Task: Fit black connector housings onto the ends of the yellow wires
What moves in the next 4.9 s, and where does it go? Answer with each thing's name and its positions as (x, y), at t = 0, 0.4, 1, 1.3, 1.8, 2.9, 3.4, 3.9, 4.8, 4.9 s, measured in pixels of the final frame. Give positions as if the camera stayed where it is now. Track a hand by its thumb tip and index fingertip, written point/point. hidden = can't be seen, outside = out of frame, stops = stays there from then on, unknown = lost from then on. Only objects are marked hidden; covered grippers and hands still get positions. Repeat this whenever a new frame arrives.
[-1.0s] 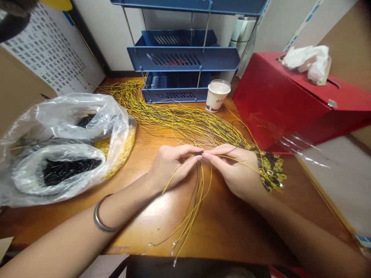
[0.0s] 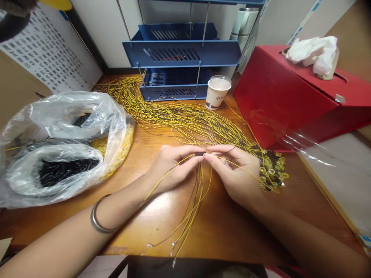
yellow and black wire pair: (208, 154) (207, 154) (206, 155) (194, 156) (193, 156) (190, 158) (191, 158) (196, 153) (198, 150) (198, 148)
left hand: (202, 158)/(207, 154) (203, 159)/(206, 154) (203, 158)/(205, 155) (204, 159)/(206, 155) (203, 158)/(205, 153) (203, 159)/(206, 155) (204, 160)/(207, 155) (199, 145)/(197, 161) (207, 161)/(206, 162) (206, 158)/(204, 159)

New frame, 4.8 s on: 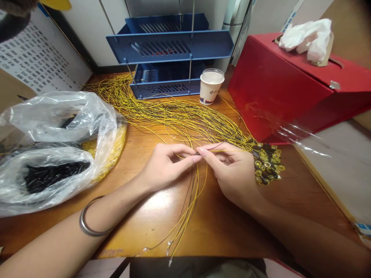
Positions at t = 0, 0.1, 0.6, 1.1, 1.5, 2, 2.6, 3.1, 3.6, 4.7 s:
yellow and black wire pair: (191, 147) (191, 145) (203, 150) (203, 151) (204, 147) (207, 146) (208, 148) (210, 146) (207, 145) (205, 151)
right hand: (200, 150)/(199, 152) (201, 149)/(200, 152) (202, 150)/(202, 153) (199, 151)/(200, 155) (206, 145)/(209, 149) (210, 145)/(213, 144) (209, 143)/(215, 144) (213, 142)/(218, 142) (209, 143)/(212, 143) (200, 151)/(205, 151)

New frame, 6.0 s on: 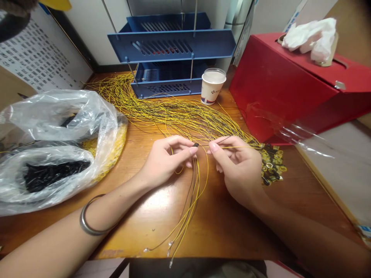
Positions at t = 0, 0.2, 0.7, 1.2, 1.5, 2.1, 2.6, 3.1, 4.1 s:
black connector housing: (195, 144) (197, 146) (208, 137) (208, 140) (211, 139) (215, 136) (221, 141) (210, 143) (198, 147)
yellow and black wire pair: (205, 146) (205, 147) (200, 148) (200, 150) (203, 148) (205, 148) (209, 154) (203, 153) (208, 145)
left hand: (200, 151)/(195, 149) (200, 152)/(196, 150) (188, 137)/(189, 129) (187, 135)/(191, 136) (190, 136)/(194, 141) (192, 136)/(194, 140) (200, 147)/(205, 157) (194, 144)/(200, 149) (201, 152)/(199, 148)
right hand: (209, 144)/(210, 148) (207, 146)/(208, 150) (218, 135)/(222, 137) (219, 134)/(223, 137) (226, 131)/(229, 135) (230, 128)/(232, 133) (241, 121)/(245, 130) (232, 127)/(239, 135) (217, 139)/(223, 139)

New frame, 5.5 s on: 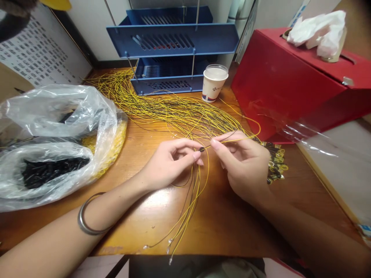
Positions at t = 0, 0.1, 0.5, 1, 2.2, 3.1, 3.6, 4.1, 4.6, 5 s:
black connector housing: (202, 149) (200, 149) (199, 152) (198, 153) (198, 173) (195, 172) (195, 169) (195, 166) (195, 164) (187, 170)
yellow and black wire pair: (209, 145) (206, 145) (196, 161) (191, 167) (193, 185) (191, 184) (191, 184) (183, 184) (182, 182) (175, 185)
blue tiered file tray: (173, 41) (173, 41) (173, 41) (173, 41) (173, 41) (173, 41) (173, 41) (173, 41) (172, 39) (170, 30)
left hand: (204, 154)/(203, 150) (202, 153)/(203, 151) (202, 154)/(207, 151) (203, 155)/(206, 154) (206, 165)/(202, 171) (205, 161)/(202, 167) (206, 162)/(202, 169) (182, 101)/(177, 100) (191, 81)/(186, 78) (190, 74)/(186, 77)
right hand: (212, 143)/(212, 142) (208, 145)/(210, 147) (200, 149)/(202, 152) (199, 151)/(203, 154) (206, 144)/(211, 148) (220, 129)/(227, 137) (225, 127)/(232, 135) (222, 129)/(227, 138) (219, 128)/(224, 139) (211, 137)/(216, 146)

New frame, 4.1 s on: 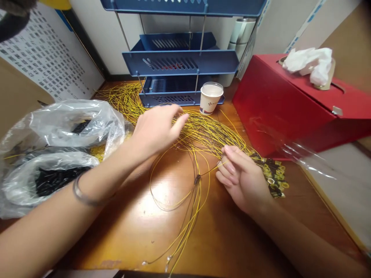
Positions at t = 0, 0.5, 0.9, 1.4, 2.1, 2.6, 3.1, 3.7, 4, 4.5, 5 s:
black connector housing: (197, 180) (197, 178) (190, 184) (202, 178) (202, 188) (203, 178) (203, 170) (204, 165) stops
yellow and black wire pair: (184, 198) (184, 196) (177, 199) (186, 192) (185, 201) (218, 173) (214, 165) (200, 173) (199, 168) stops
left hand: (186, 117)/(182, 115) (196, 96)/(191, 93) (195, 90)/(190, 92) (196, 94)/(191, 93) (197, 99)/(193, 91) (216, 152)/(208, 165) (206, 181)/(209, 167) (203, 172)/(205, 156) (203, 168)/(204, 163) stops
right hand: (224, 146)/(228, 154) (221, 145)/(225, 155) (213, 153)/(217, 162) (244, 159)/(252, 173) (247, 172)/(252, 187) (233, 157)/(237, 165) (242, 148)/(242, 156) (209, 162)/(207, 164) (209, 161)/(208, 160) (206, 163)/(207, 165) (208, 163)/(210, 166)

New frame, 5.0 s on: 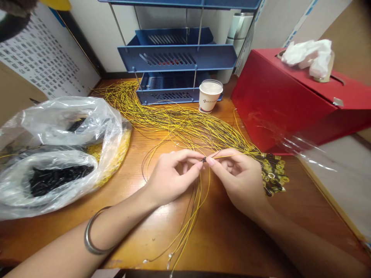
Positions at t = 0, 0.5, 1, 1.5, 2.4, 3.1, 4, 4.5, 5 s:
black connector housing: (204, 160) (205, 158) (204, 158) (206, 157) (206, 156) (207, 156) (210, 159) (211, 156) (209, 160)
left hand: (203, 165)/(205, 161) (202, 164)/(205, 158) (202, 165)/(206, 158) (205, 167)/(204, 171) (203, 167)/(201, 173) (198, 165)/(206, 161) (202, 165)/(203, 173) (200, 168)/(198, 177) (203, 168)/(200, 177)
right hand: (208, 159)/(210, 162) (211, 155)/(213, 159) (210, 158)/(209, 161) (213, 157)/(214, 160) (217, 154)/(219, 158) (216, 156)/(217, 160) (205, 163)/(204, 159) (211, 157)/(209, 153) (207, 162)/(204, 161)

